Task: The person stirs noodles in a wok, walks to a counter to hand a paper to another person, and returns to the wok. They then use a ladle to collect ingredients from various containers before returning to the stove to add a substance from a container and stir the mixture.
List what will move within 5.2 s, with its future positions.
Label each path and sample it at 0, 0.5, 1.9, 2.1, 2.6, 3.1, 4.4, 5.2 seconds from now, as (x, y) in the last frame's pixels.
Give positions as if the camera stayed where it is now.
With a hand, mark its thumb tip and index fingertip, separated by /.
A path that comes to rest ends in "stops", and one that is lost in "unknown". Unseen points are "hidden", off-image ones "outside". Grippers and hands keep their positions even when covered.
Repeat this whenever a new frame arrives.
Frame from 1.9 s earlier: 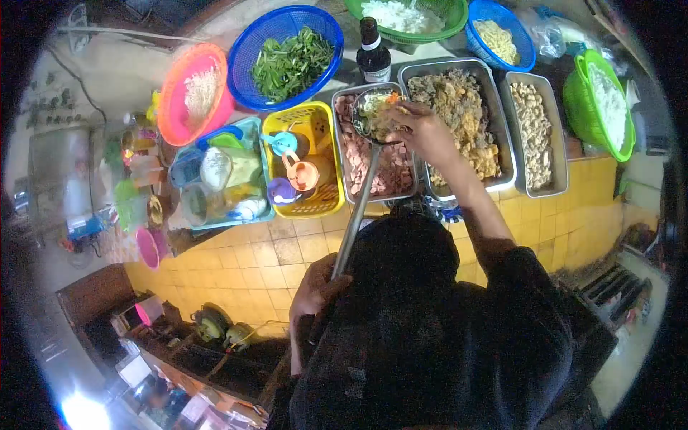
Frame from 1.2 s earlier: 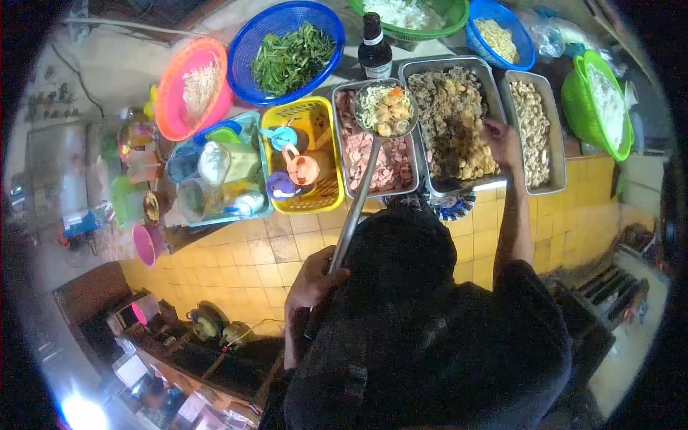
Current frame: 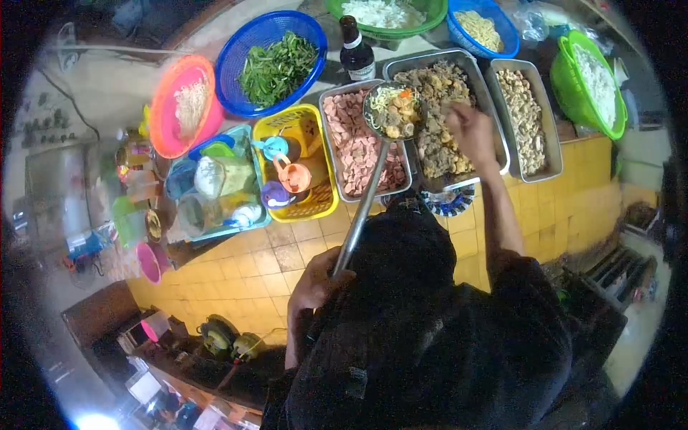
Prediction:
long metal ladle: (374, 180) (376, 178) (374, 173) (378, 172) (374, 169) (371, 169) (364, 169) (342, 185)
left hand: (351, 274)/(354, 255) (351, 274)/(353, 256) (357, 271)/(356, 247) (360, 267)/(360, 240) (358, 269)/(359, 255) (357, 268)/(356, 254) (350, 275)/(351, 249) (352, 279)/(351, 261)
right hand: (450, 115)/(451, 103) (433, 110)/(429, 108) (455, 75)/(461, 73) (455, 81)/(446, 70) (453, 78)/(456, 81) (469, 95)/(463, 86) (447, 110)/(443, 101) (431, 129)/(428, 119)

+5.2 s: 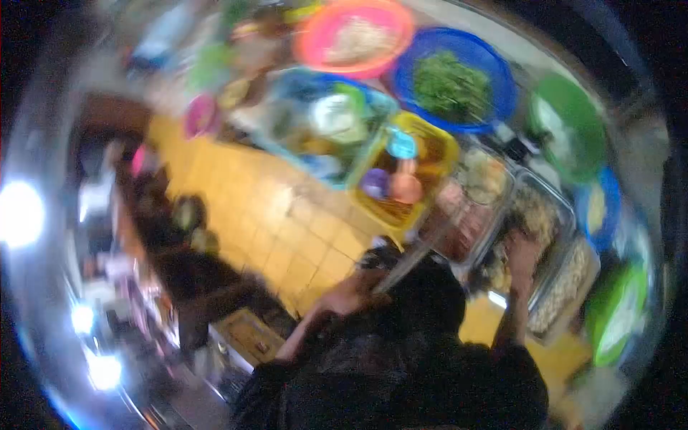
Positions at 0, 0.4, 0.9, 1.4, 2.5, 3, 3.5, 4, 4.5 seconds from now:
long metal ladle: (439, 231) (376, 256) (288, 288) (242, 294) (199, 355) (209, 386) (223, 400) (227, 397) (221, 393)
handful of cooked meat pieces: (523, 233) (453, 241) (329, 248) (224, 247) (188, 333) (199, 371) (213, 404) (224, 406) hidden
left hand: (387, 301)/(392, 285) (352, 309)/(360, 292) (290, 340)/(296, 316) (269, 353)/(270, 339) (219, 370)/(220, 369) (225, 393)/(227, 392) (228, 395)/(230, 393) (228, 394)/(235, 386) (242, 388)/(249, 387)
right hand: (508, 240)/(513, 230) (484, 207)/(491, 192) (490, 197)/(494, 184) (218, 241)/(216, 237) (184, 333)/(182, 332) (196, 371)/(195, 372) (214, 404)/(215, 405) (225, 385)/(229, 385) (217, 378)/(214, 379)

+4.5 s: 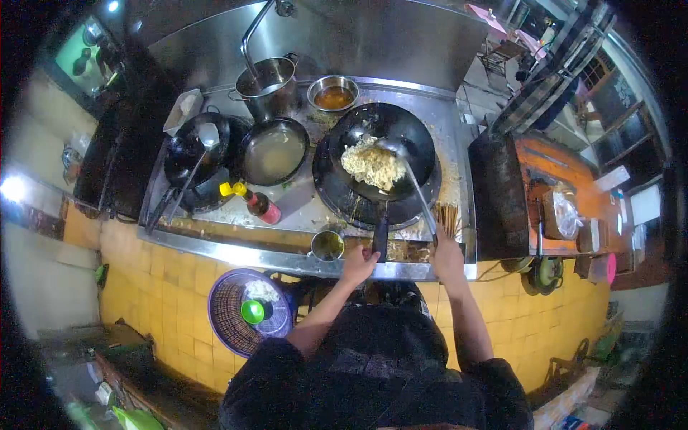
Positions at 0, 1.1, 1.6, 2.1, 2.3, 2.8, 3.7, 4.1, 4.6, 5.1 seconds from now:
long metal ladle: (416, 188) (421, 210) (443, 197) (435, 187) (410, 194) (415, 203) (428, 218) (430, 221) (433, 183) (408, 188)
black wok with handle: (382, 152) (383, 176) (382, 176) (381, 150) (381, 150) (379, 174) (385, 175) (381, 176) (379, 154) (378, 150)
pile of noodles: (373, 164) (384, 167) (387, 156) (378, 161) (368, 160) (374, 167) (384, 163) (380, 167) (376, 163) (369, 159)
left hand: (380, 253)/(370, 252) (415, 266)/(413, 270) (405, 264)/(403, 269) (391, 237)/(390, 239) (391, 237)/(390, 241) (412, 232)/(412, 238) (414, 268)/(413, 277) (404, 247)/(403, 259) (393, 238)/(390, 244) (390, 231)/(387, 234)
right hand: (433, 246)/(439, 227) (473, 257)/(466, 237) (486, 266)/(486, 238) (447, 241)/(454, 222) (430, 236)/(435, 218) (463, 250)/(457, 227) (473, 269)/(467, 246) (474, 269)/(467, 247) (457, 241)/(459, 222) (421, 241)/(424, 228)

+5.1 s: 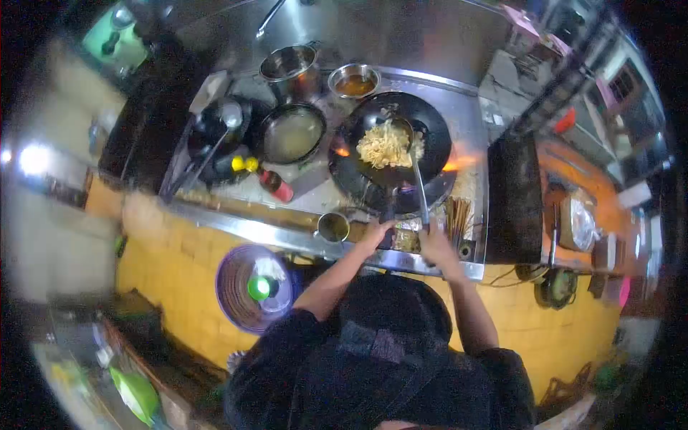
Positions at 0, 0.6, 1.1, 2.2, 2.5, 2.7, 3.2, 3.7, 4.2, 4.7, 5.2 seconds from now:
long metal ladle: (417, 175) (412, 179) (418, 196) (437, 181) (435, 193) (445, 184) (441, 198) (439, 205) (436, 172) (417, 178) (423, 172)
black wok with handle: (396, 139) (388, 142) (390, 174) (407, 140) (408, 140) (406, 141) (422, 171) (409, 159) (398, 142) (393, 138) (393, 137)
pile of noodles: (385, 146) (375, 146) (391, 180) (411, 148) (410, 148) (412, 154) (412, 179) (410, 161) (395, 143) (384, 145) (382, 146)
left hand: (396, 218)/(392, 221) (394, 221)/(395, 220) (418, 220)/(415, 228) (393, 222)/(391, 224) (392, 224)/(391, 225) (390, 221)/(390, 226) (418, 225)/(414, 232) (395, 225)/(393, 232) (394, 222)/(393, 224) stops
right hand: (426, 231)/(431, 218) (452, 228)/(451, 208) (473, 248)/(469, 225) (453, 231)/(455, 211) (437, 231)/(438, 224) (468, 232)/(467, 226) (473, 244)/(468, 227) (469, 257)/(471, 249) (454, 231)/(463, 209) (429, 221)/(427, 227) (437, 215)/(432, 219)

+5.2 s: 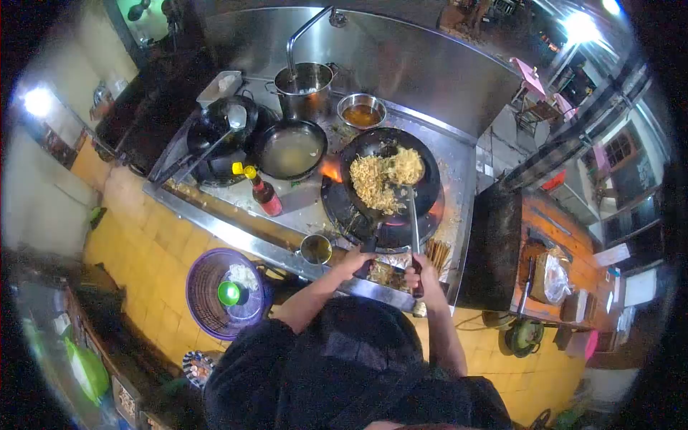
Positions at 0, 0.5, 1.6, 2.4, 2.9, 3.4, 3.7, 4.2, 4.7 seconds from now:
long metal ladle: (413, 213) (412, 214) (412, 233) (418, 246) (428, 214) (415, 219) (406, 226) (409, 237) (422, 240)
black wok with handle: (390, 174) (389, 176) (388, 213) (394, 203) (393, 183) (397, 179) (396, 177) (392, 210) (392, 203)
pile of noodles: (378, 181) (376, 184) (380, 215) (392, 191) (389, 180) (385, 180) (377, 180) (385, 212) (397, 197)
left hand: (378, 254)/(376, 254) (377, 255)/(375, 255) (412, 262)/(409, 271) (388, 273)/(386, 286) (380, 261)/(379, 264) (382, 254)/(379, 255) (382, 256)/(380, 256) (396, 253)/(390, 263) (388, 269)/(385, 278)
right hand: (419, 254)/(413, 257) (422, 256)/(428, 241) (456, 282)/(455, 265) (448, 303)/(448, 284) (439, 285)/(449, 260) (412, 263)/(420, 253) (430, 273)/(433, 257) (447, 287)/(445, 265) (443, 290)/(447, 272)

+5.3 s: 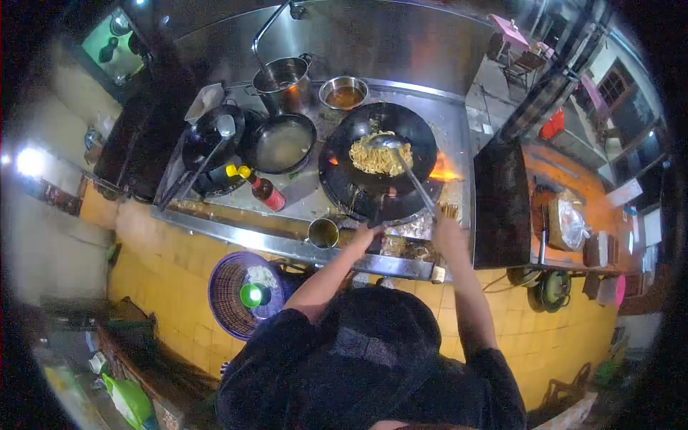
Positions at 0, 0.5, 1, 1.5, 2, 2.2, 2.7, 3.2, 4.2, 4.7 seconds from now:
long metal ladle: (414, 180) (404, 187) (405, 197) (417, 210) (427, 196) (432, 187) (432, 174) (400, 187) (421, 194) (410, 178)
black wok with handle: (383, 149) (383, 149) (380, 181) (383, 167) (386, 177) (384, 165) (380, 149) (384, 148) (383, 174) (383, 149)
pile of noodles: (380, 156) (365, 156) (375, 185) (383, 169) (384, 149) (380, 158) (376, 153) (368, 159) (386, 151) (378, 154)
left hand: (387, 226)/(384, 228) (383, 228)/(383, 229) (405, 225)/(401, 233) (389, 225)/(386, 233) (400, 267)/(397, 278) (389, 243)/(388, 247) (388, 228)/(387, 227) (388, 226)/(388, 230) (402, 262)/(398, 271) (385, 224)/(383, 227)
right hand: (436, 225)/(439, 209) (438, 234)/(438, 222) (457, 242)/(452, 222) (449, 261)/(450, 241) (464, 256)/(466, 233) (465, 252)/(469, 225) (432, 232)/(439, 218) (425, 232)/(428, 216) (457, 253)/(461, 232) (437, 228)/(439, 210)

